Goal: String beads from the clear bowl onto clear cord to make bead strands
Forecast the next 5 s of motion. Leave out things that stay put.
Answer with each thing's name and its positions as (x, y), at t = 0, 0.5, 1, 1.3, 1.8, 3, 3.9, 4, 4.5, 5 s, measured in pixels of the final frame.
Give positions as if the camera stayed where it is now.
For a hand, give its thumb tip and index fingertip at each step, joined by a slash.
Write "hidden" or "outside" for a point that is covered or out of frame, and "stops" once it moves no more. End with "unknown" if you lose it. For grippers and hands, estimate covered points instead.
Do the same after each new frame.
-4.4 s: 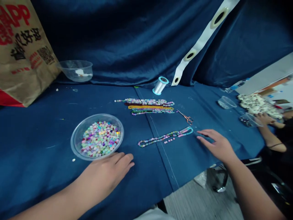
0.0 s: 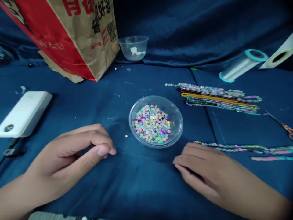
clear beading cord: (144, 158) (128, 164) (130, 195) (148, 219) (154, 203) hidden (171, 149) (170, 154) (165, 163) (162, 168)
left hand: (107, 145)/(113, 157) (96, 153)/(103, 158) (116, 188)/(124, 192) (144, 203)/(134, 213) (147, 200)/(152, 199) (141, 115)/(138, 113) (153, 113)/(154, 118) (159, 129)/(167, 126) (158, 165)/(160, 163) (157, 167)/(163, 170)

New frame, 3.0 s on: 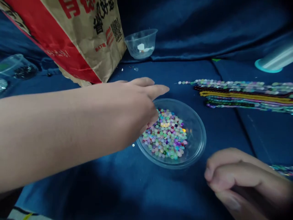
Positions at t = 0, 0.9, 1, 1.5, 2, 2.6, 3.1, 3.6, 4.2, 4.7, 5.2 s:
clear beading cord: hidden (189, 171) (189, 179) (182, 192) (178, 198) (177, 208) (206, 208) (186, 213) (182, 219) (184, 208) (180, 200)
pink bead: hidden hidden hidden (175, 192) (174, 197) (176, 206) (161, 186) (172, 202) (180, 216) (171, 197) (171, 194)
left hand: (150, 122)/(146, 119) (164, 123)/(166, 128) (174, 150)/(185, 147) (172, 195)/(176, 193) (171, 197)/(180, 208) (168, 200)/(177, 209) (161, 186)/(164, 193) (167, 200)/(171, 205) (174, 213)/outside (165, 196)/(166, 199) (166, 194)/(168, 194)

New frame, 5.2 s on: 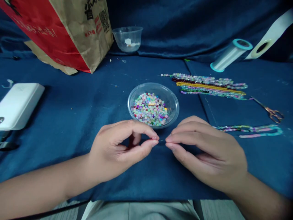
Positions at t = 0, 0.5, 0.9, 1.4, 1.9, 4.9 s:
pink bead: (157, 139) (156, 140) (154, 139) (154, 141) (154, 142) (149, 148)
left hand: (154, 141)/(155, 139) (155, 142)/(155, 138) (158, 145)/(155, 140) (160, 146)/(157, 142) (160, 146)/(157, 142) (158, 114)/(165, 109)
right hand: (170, 141)/(167, 145) (170, 142)/(167, 144) (173, 138)/(172, 140) (172, 138)/(169, 140) (171, 139)/(168, 141) (177, 134)/(172, 138)

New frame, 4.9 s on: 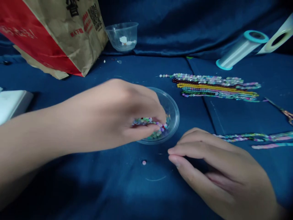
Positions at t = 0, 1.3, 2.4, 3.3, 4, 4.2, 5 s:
clear beading cord: (159, 171) (154, 182) (155, 178) (152, 183) (147, 182) (148, 175) (156, 174)
pale pink bead: hidden (145, 158) (148, 163) (152, 164) (145, 173) (145, 165) (145, 165)
left hand: (152, 129)/(158, 125) (150, 173)/(148, 166) (149, 178)/(154, 171) (151, 176)/(155, 170) (112, 174)/(121, 179) (107, 202)/(119, 201) (150, 175)/(156, 173)
right hand: (175, 153)/(168, 160) (168, 178)/(161, 186) (165, 174)/(159, 181) (157, 168)/(154, 174) (150, 181)/(144, 183) (159, 165)/(149, 166) (162, 171)/(157, 177)

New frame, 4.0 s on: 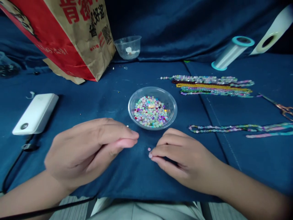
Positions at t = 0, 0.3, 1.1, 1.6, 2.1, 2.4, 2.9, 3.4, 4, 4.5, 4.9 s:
clear beading cord: (152, 158) (153, 153) (159, 148) (159, 154) (159, 150) (162, 147) (157, 154) (155, 154) (155, 147) (154, 151) (148, 162)
pale pink bead: (151, 156) (152, 148) stops
pale pink bead: hidden hidden hidden hidden hidden (149, 119) (146, 137) (148, 139) (149, 143) (152, 152) (147, 162)
left hand: (129, 139)/(136, 140) (130, 146)/(137, 145) (155, 147)/(159, 146) (151, 108)/(156, 106) unknown
right hand: (155, 158)/(150, 159) (161, 146)/(153, 147) (164, 147)/(160, 150) (170, 142)/(164, 148) (170, 138)/(164, 144) (174, 136)/(169, 142) (167, 141)/(163, 149) (165, 143)/(161, 150) (164, 143)/(159, 149) (160, 149)/(156, 154) (154, 159)/(148, 163)

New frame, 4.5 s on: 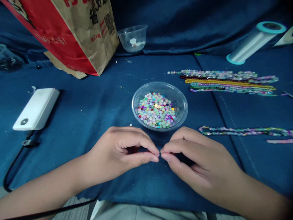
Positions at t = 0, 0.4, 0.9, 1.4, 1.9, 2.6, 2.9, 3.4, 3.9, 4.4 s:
clear beading cord: (160, 155) (154, 167) (161, 159) (161, 159) (161, 162) (168, 158) (171, 155) (167, 157) stops
pale pink bead: (157, 156) (152, 166) (157, 162) (161, 158) (166, 155) stops
pink bead: hidden hidden hidden hidden hidden (171, 89) (147, 124) (150, 137) (154, 142) (155, 143)
left hand: (160, 159)/(160, 158) (127, 194)/(123, 166) (162, 168)/(157, 162) (163, 167)/(162, 161) (142, 96)/(145, 94) (172, 94)/(176, 90) (151, 128)/(150, 122) (154, 141)/(156, 131) (160, 148)/(160, 142) (160, 148)/(161, 142)
right hand: (167, 153)/(163, 159) (160, 164)/(153, 168) (168, 158)/(161, 159) (170, 158)/(163, 167) (175, 148)/(168, 155) (182, 141)/(176, 151) (185, 140)/(179, 151) (180, 145)/(175, 151) (176, 143)/(171, 150) (177, 144)/(171, 150)

